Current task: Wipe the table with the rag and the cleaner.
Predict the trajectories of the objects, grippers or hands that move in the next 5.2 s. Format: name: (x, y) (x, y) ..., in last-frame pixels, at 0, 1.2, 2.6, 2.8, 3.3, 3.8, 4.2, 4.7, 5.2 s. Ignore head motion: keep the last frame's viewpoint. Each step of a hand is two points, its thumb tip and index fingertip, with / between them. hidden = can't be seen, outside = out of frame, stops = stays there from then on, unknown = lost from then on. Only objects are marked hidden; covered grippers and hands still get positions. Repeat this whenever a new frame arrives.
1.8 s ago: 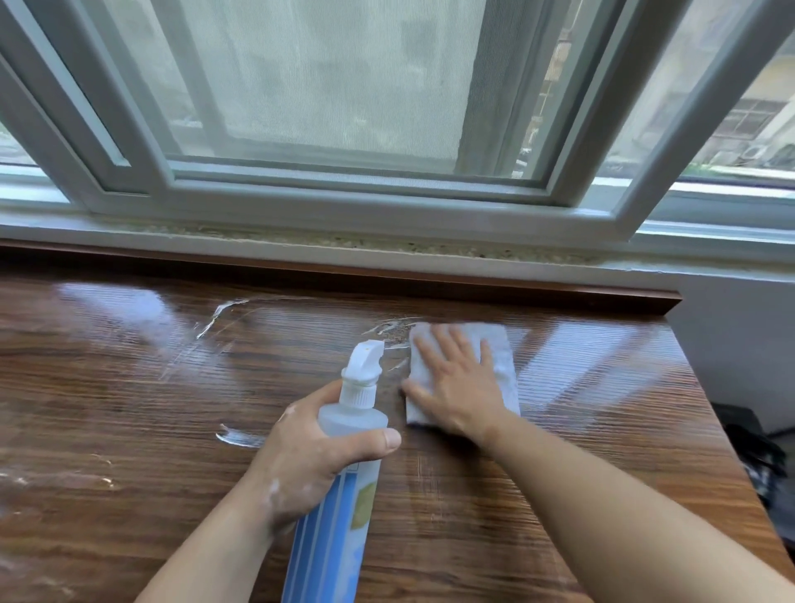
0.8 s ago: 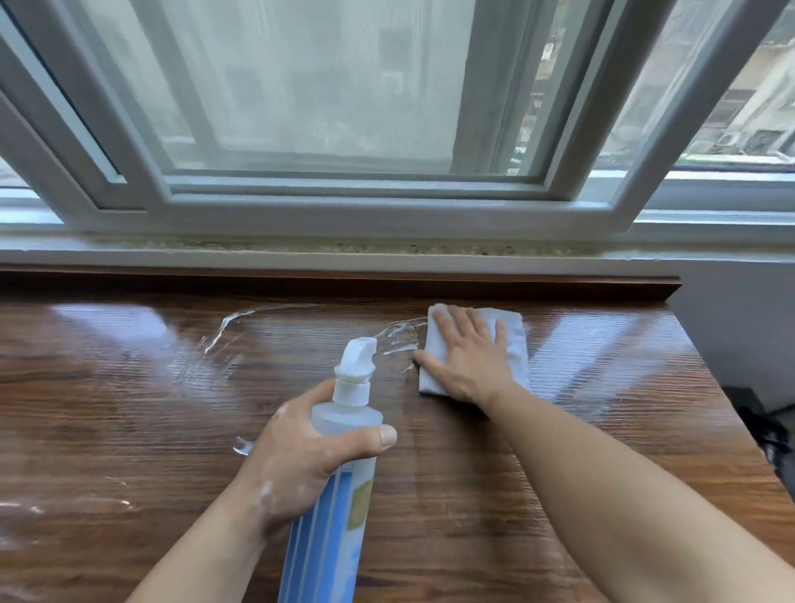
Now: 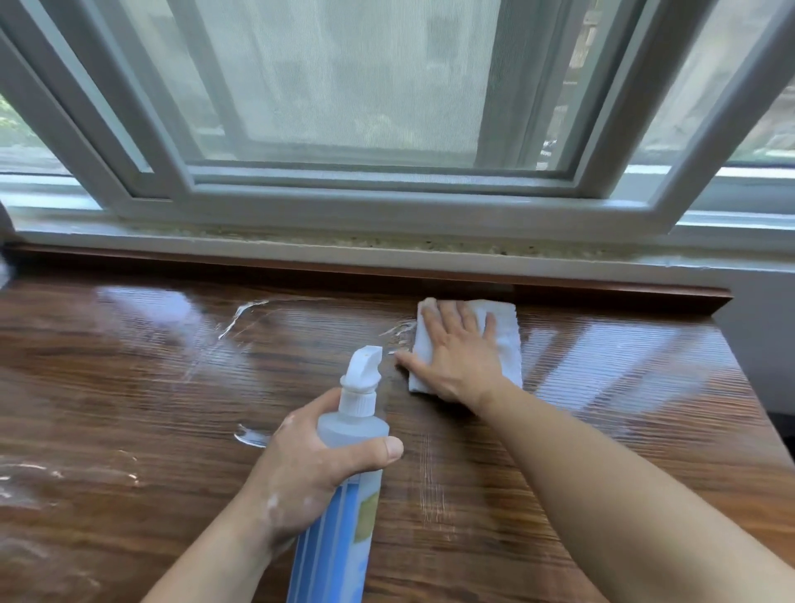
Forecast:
white and blue spray bottle: (343, 487) (236, 489) (268, 477) (263, 467) (188, 405) (51, 406) (55, 401) (63, 411) (52, 414)
white cloth rag: (467, 347) (433, 360) (423, 467) (426, 468) (401, 416) (343, 330) (294, 393) (312, 371) (319, 328)
left hand: (402, 451)/(391, 415) (285, 464)/(295, 425) (324, 432)/(323, 401) (320, 416)/(312, 392) (235, 360)/(244, 339) (85, 372)/(122, 350) (91, 365)/(126, 344) (102, 372)/(132, 359) (90, 378)/(128, 358)
right hand: (399, 351)/(427, 307) (369, 356)/(399, 314) (343, 479)/(373, 421) (342, 479)/(374, 422) (329, 412)/(364, 366) (281, 316)/(328, 286) (229, 404)/(263, 347) (243, 371)/(291, 324) (254, 314)/(305, 286)

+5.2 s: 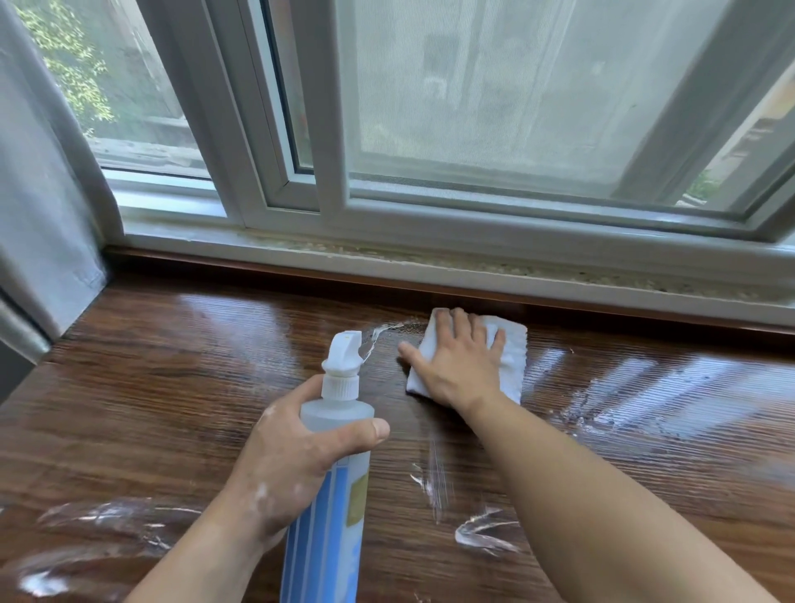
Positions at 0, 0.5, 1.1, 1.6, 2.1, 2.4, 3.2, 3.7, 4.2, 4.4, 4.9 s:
white and blue spray bottle: (330, 472) (316, 477) (289, 492) (266, 512) (248, 522) (239, 537) (227, 552) (199, 555) (180, 565) (197, 571) outside
white cloth rag: (468, 358) (460, 423) (443, 428) (430, 361) (428, 357) (412, 394) (386, 413) (420, 351) (341, 450) (377, 406) (582, 428)
left hand: (391, 434)/(374, 402) (378, 433)/(367, 395) (352, 455)/(344, 427) (325, 470)/(324, 435) (307, 482)/(307, 443) (299, 493)/(302, 451) (289, 509)/(294, 463) (258, 516)/(268, 467) (239, 521)/(265, 453) (266, 526)/(269, 477) (407, 595)/(400, 518)
right hand: (405, 341)/(441, 311) (392, 430)/(407, 368) (366, 447)/(388, 378) (361, 364)/(390, 319) (364, 352)/(390, 312) (343, 416)/(358, 356) (310, 439)/(324, 376) (363, 336)/(385, 303) (263, 466)/(269, 410) (336, 395)/(328, 357) (553, 399)/(562, 364)

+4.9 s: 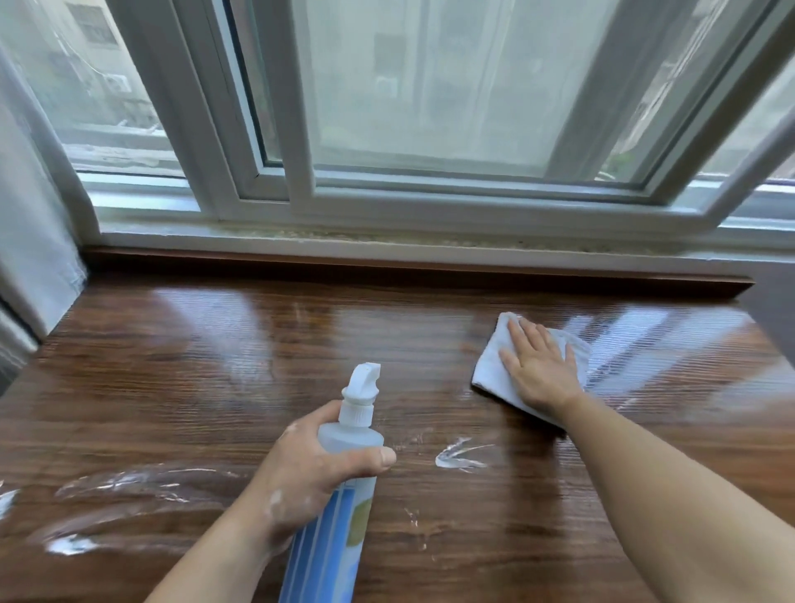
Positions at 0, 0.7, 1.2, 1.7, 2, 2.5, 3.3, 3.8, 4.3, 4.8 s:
white and blue spray bottle: (338, 495) (493, 596) outside outside outside outside outside outside outside outside
white cloth rag: (532, 369) (585, 398) (578, 461) (527, 376) (518, 412) (491, 368) (473, 379) (489, 485) (488, 490) (414, 418)
left hand: (393, 465)/(385, 430) (557, 560)/(510, 535) outside/(499, 559) outside/(455, 539) outside/(452, 531) (460, 601)/(436, 526) outside/(420, 538) outside/(414, 552) outside/(379, 542) outside/(311, 536)
right hand: (506, 348)/(513, 319) (553, 385)/(560, 351) (543, 464)/(536, 411) (492, 364)/(504, 334) (477, 412)/(489, 370) (451, 357)/(470, 326) (431, 375)/(444, 337) (442, 498)/(445, 441) (438, 502)/(444, 444) (369, 427)/(385, 378)

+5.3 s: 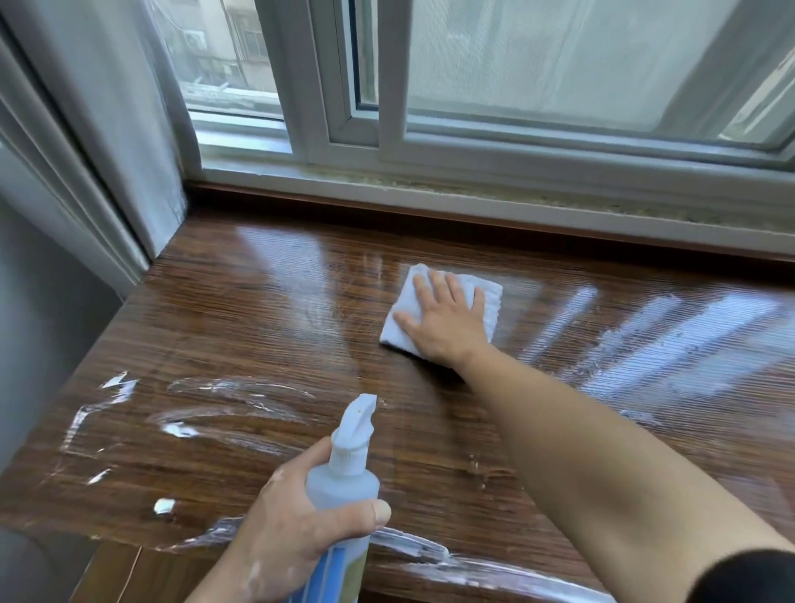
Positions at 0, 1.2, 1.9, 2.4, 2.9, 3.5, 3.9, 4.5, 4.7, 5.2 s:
white and blue spray bottle: (334, 532) outside outside outside outside outside outside outside outside outside
white cloth rag: (442, 315) (689, 438) outside outside outside outside outside outside outside (772, 588)
left hand: (386, 520)/(382, 452) outside/(602, 518) outside outside outside outside outside outside outside outside
right hand: (400, 309)/(419, 277) (639, 421)/(652, 373) outside outside (764, 580)/outside outside outside (775, 450)/outside (768, 436)/outside (708, 541)/(758, 510)

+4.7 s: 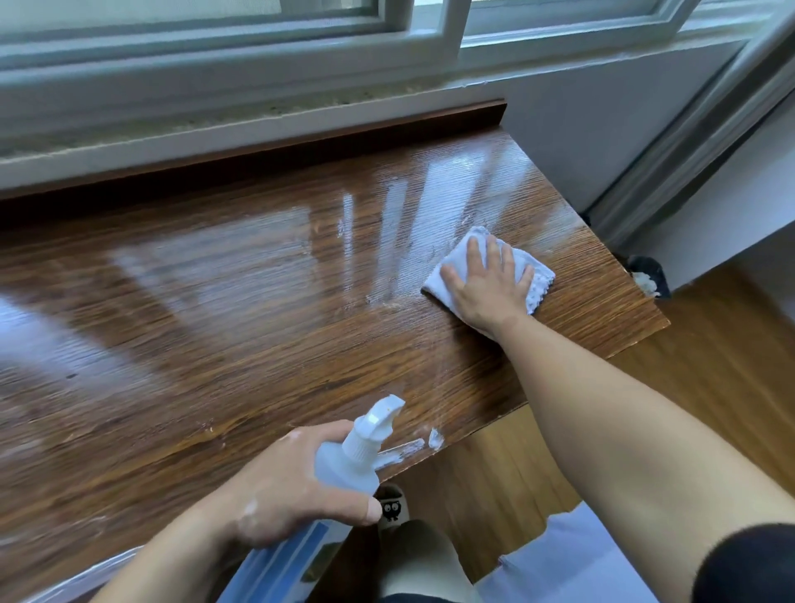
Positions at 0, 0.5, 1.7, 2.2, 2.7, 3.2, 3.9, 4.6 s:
white and blue spray bottle: (316, 510) (295, 542) (221, 572) (203, 591) (191, 595) (212, 591) (155, 488) (167, 332)
white cloth rag: (488, 281) (465, 375) (414, 397) (477, 336) (447, 377) (407, 421) (373, 393) (356, 369)
left hand: (383, 513)/(382, 459) (368, 556)/(371, 494) (290, 572)/(309, 499) (275, 598)/(294, 516) (262, 595)/(282, 519) (280, 587)/(297, 512) (205, 478)/(215, 374) (216, 346)/(126, 263)
right hand: (447, 265)/(475, 240) (420, 369)/(449, 325) (360, 408)/(385, 352) (429, 326)/(457, 290) (401, 384)/(425, 323) (355, 452)/(365, 377) (317, 416)/(332, 345) (397, 433)/(385, 383)

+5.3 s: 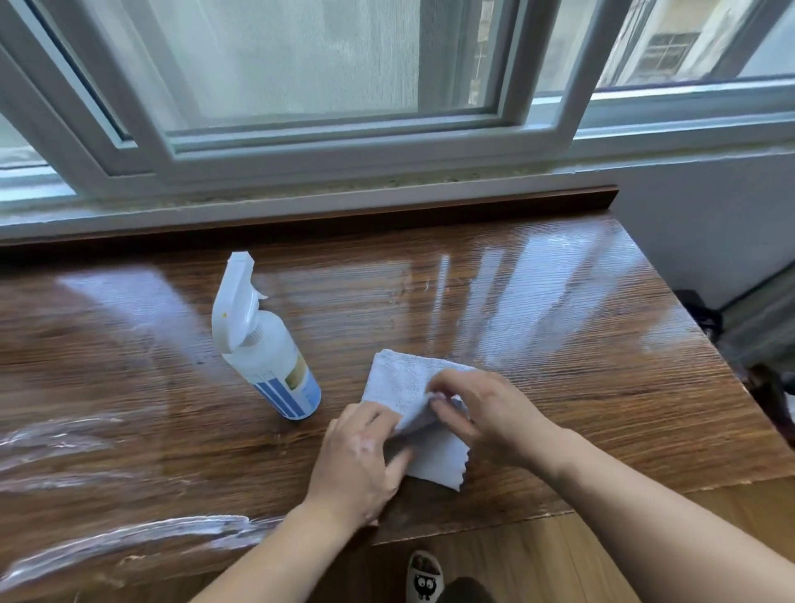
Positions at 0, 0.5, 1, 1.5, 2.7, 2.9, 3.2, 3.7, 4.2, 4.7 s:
white and blue spray bottle: (265, 348) (265, 348) (265, 348) (265, 348) (265, 348) (265, 348) (265, 348) (265, 348) (255, 374) (186, 438)
white cloth rag: (416, 416) (412, 414) (425, 384) (411, 388) (468, 402) (470, 427) (460, 421) (464, 386) (465, 366) (421, 454)
left hand: (410, 451)/(397, 437) (367, 413)/(357, 414) (371, 364)/(376, 363) (385, 387)/(356, 343) (418, 379)/(412, 382) (418, 375)/(413, 378) (403, 415)/(396, 370) (297, 398)/(227, 355) (297, 397)/(265, 352) (218, 451)/(218, 358)
right hand: (433, 398)/(431, 394) (425, 368)/(428, 362) (463, 319)/(450, 306) (428, 361)/(413, 287) (522, 382)/(532, 386) (505, 376)/(501, 374) (494, 365)/(495, 339) (408, 399)/(406, 355) (425, 371)/(419, 329) (369, 463)/(369, 412)

